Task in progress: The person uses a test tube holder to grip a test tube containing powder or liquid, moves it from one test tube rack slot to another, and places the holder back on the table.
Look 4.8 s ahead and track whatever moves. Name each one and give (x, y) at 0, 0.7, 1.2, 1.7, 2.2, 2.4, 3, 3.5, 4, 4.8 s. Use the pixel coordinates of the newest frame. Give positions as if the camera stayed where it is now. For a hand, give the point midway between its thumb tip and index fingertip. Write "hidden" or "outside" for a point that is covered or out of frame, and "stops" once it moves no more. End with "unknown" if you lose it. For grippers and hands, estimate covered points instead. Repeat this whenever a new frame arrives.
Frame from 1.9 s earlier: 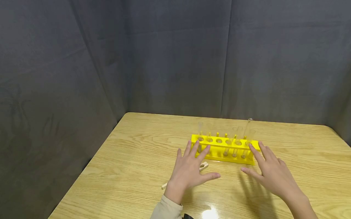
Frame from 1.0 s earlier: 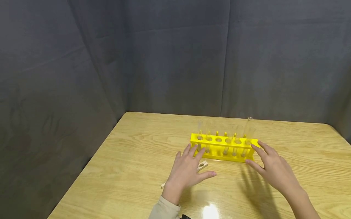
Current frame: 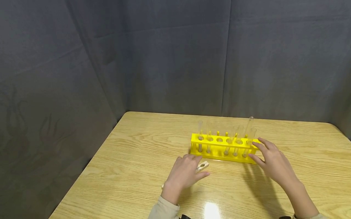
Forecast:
wooden test tube holder clamp: (199, 168) (199, 168) (199, 168) (199, 168) (194, 171) (194, 171) (193, 171) (193, 171) (193, 169) (190, 162)
left hand: (204, 162) (200, 165) (196, 167) (193, 171) (191, 174) (190, 174) (189, 172) (189, 171) (189, 170) (187, 160)

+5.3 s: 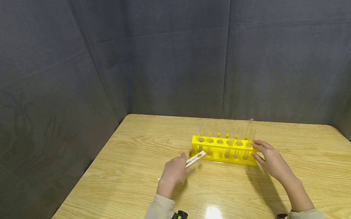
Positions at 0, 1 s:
wooden test tube holder clamp: (190, 161) (193, 155)

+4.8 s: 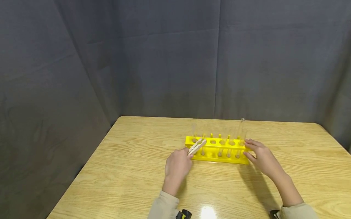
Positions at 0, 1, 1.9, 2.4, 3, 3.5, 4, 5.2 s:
wooden test tube holder clamp: (193, 150) (193, 148) (194, 147) (195, 146) (196, 145) stops
left hand: (190, 153) (191, 153) (193, 150) (193, 150) (193, 149) stops

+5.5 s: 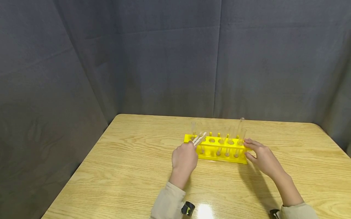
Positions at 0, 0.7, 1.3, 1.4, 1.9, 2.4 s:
wooden test tube holder clamp: (196, 141) (196, 139) (195, 136) (195, 136) (195, 134) (195, 132)
clear glass test tube with powder: (201, 137) (201, 134) (201, 131) (200, 131) (200, 129) (200, 127)
left hand: (193, 146) (192, 143) (192, 140) (192, 140) (192, 138) (191, 137)

